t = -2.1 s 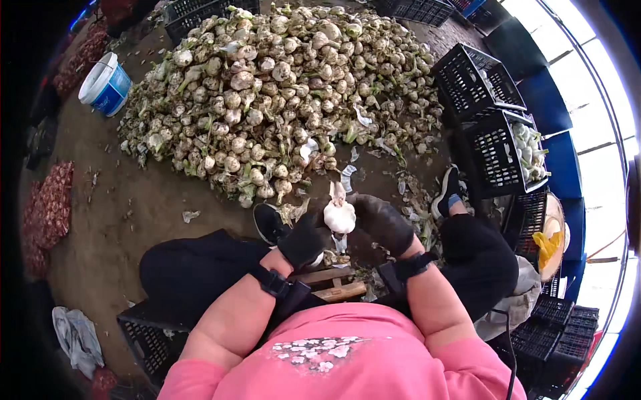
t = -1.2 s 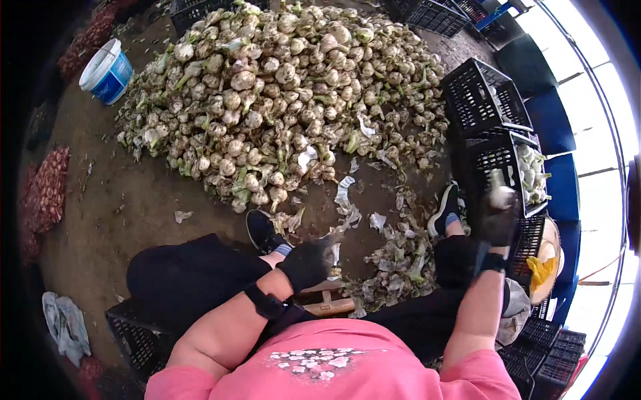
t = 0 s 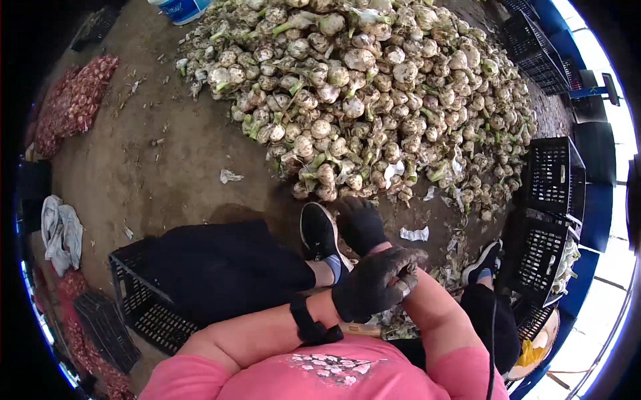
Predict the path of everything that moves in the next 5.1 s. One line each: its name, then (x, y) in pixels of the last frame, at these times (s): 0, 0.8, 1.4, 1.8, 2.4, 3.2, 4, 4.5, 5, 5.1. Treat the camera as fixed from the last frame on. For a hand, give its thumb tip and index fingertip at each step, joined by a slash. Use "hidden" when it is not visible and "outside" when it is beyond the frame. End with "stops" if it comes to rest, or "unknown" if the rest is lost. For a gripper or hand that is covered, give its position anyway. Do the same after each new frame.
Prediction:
large garlic bulb: hidden (415, 250) (409, 261) (408, 260) (411, 266) (409, 257) (432, 277) (419, 291) (429, 272) (472, 268)
left hand: (410, 278)/(422, 254) (406, 249)/(412, 234) (403, 252)/(404, 242) (399, 251)/(406, 227) (395, 274)/(423, 241) (398, 271)/(415, 246) (366, 257)/(375, 236) (403, 309)/(428, 267) (391, 286)/(408, 250) (382, 281)/(400, 261)
right hand: (345, 218)/(341, 204) (414, 264)/(424, 224) (399, 274)/(421, 239) (396, 271)/(422, 242) (438, 258)/(421, 238) (415, 251)/(419, 239) (447, 273)/(447, 260) (424, 241)/(428, 235) (421, 276)/(427, 258) (484, 263)/(480, 255)

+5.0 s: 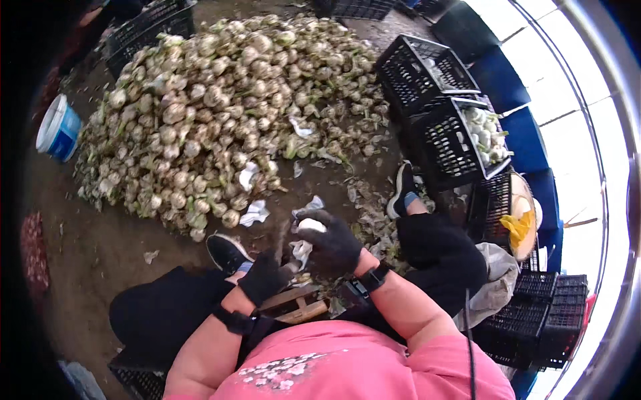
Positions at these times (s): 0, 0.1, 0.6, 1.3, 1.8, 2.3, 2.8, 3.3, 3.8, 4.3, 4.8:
large garlic bulb: (311, 227) (365, 198) hidden hidden hidden hidden hidden hidden hidden hidden hidden
garlic bulb with short stem: (230, 218) (230, 218) (230, 218) (230, 218) (245, 216) (271, 229) (273, 235) (275, 231) (278, 232) (269, 226) (264, 227)
left hand: (292, 260)/(285, 223) (284, 261)/(288, 235) (292, 250)/(296, 238) (274, 238)/(273, 225) (252, 226)/(236, 207) (260, 223)/(261, 208) (262, 229)/(256, 209) (265, 238)/(267, 206) (270, 247)/(262, 230) (271, 242)/(264, 208) (270, 241)/(250, 210)
right hand: (305, 234)/(303, 217) (371, 186)/(365, 183) (267, 230)/(260, 214) (263, 216)/(258, 205) (260, 207)/(259, 205) (271, 237)/(270, 206) (272, 249)/(274, 213) (283, 219)/(277, 213) (293, 211)/(275, 212) (286, 221)/(290, 212) (279, 234)/(269, 213)

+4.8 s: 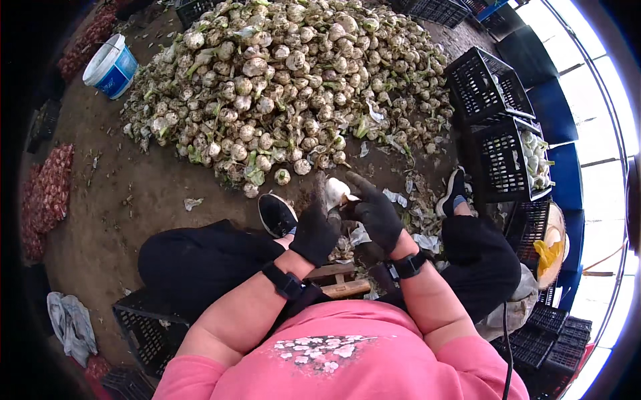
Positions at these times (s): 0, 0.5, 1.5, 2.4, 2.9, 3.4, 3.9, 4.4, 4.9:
garlic bulb with short stem: (337, 192) (340, 192) (417, 187) hidden hidden hidden hidden hidden hidden
small garlic bulb with green stem: hidden hidden (345, 213) (343, 181) (364, 191) (358, 194) (353, 199) (360, 200) (366, 191)
left hand: (335, 208)/(323, 173) (330, 204)/(329, 179) (344, 232)/(347, 199) (321, 213)/(323, 207) (337, 191)/(337, 192) (337, 194)/(345, 188) (334, 200)/(339, 178) (334, 206)/(348, 189) (339, 208)/(338, 173)
right hand: (348, 203)/(341, 180) (352, 198)/(348, 204) (418, 176)/(410, 175) (341, 186)/(343, 182) (354, 201)/(356, 178) (349, 204)/(356, 180) (365, 191)/(353, 191) (368, 190)/(352, 188) (372, 190)/(368, 175)

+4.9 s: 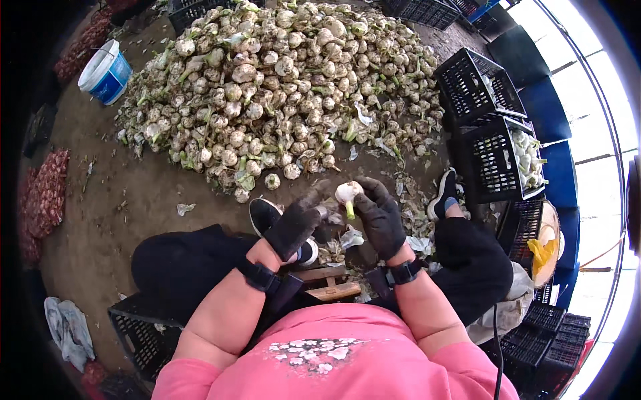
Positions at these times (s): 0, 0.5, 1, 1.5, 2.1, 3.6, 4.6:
small garlic bulb with green stem: (349, 193) (326, 198) (331, 199) (327, 196) (331, 204) hidden hidden
left hand: (327, 212)/(325, 176) (342, 222)/(329, 187) (334, 223)/(332, 183) (336, 218)/(336, 187) (327, 233)/(323, 194) (339, 235)/(335, 225) (320, 188)/(324, 172)
right hand: (359, 192)/(354, 178) (330, 206)/(343, 208) (346, 201)/(347, 205) (362, 194)/(367, 196) (333, 213)/(345, 211) (316, 192)/(314, 175) (341, 168)/(340, 149)

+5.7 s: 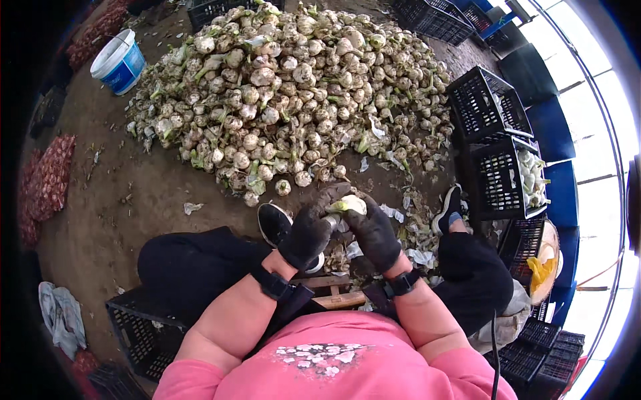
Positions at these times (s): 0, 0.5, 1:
garlic bulb with green stem: (352, 207) (352, 216) (338, 201)
left hand: (330, 212)/(339, 183) (321, 215)/(323, 201) (345, 225)/(338, 188)
right hand: (350, 209)/(345, 193) (373, 211)/(358, 195) (349, 211)/(355, 205)

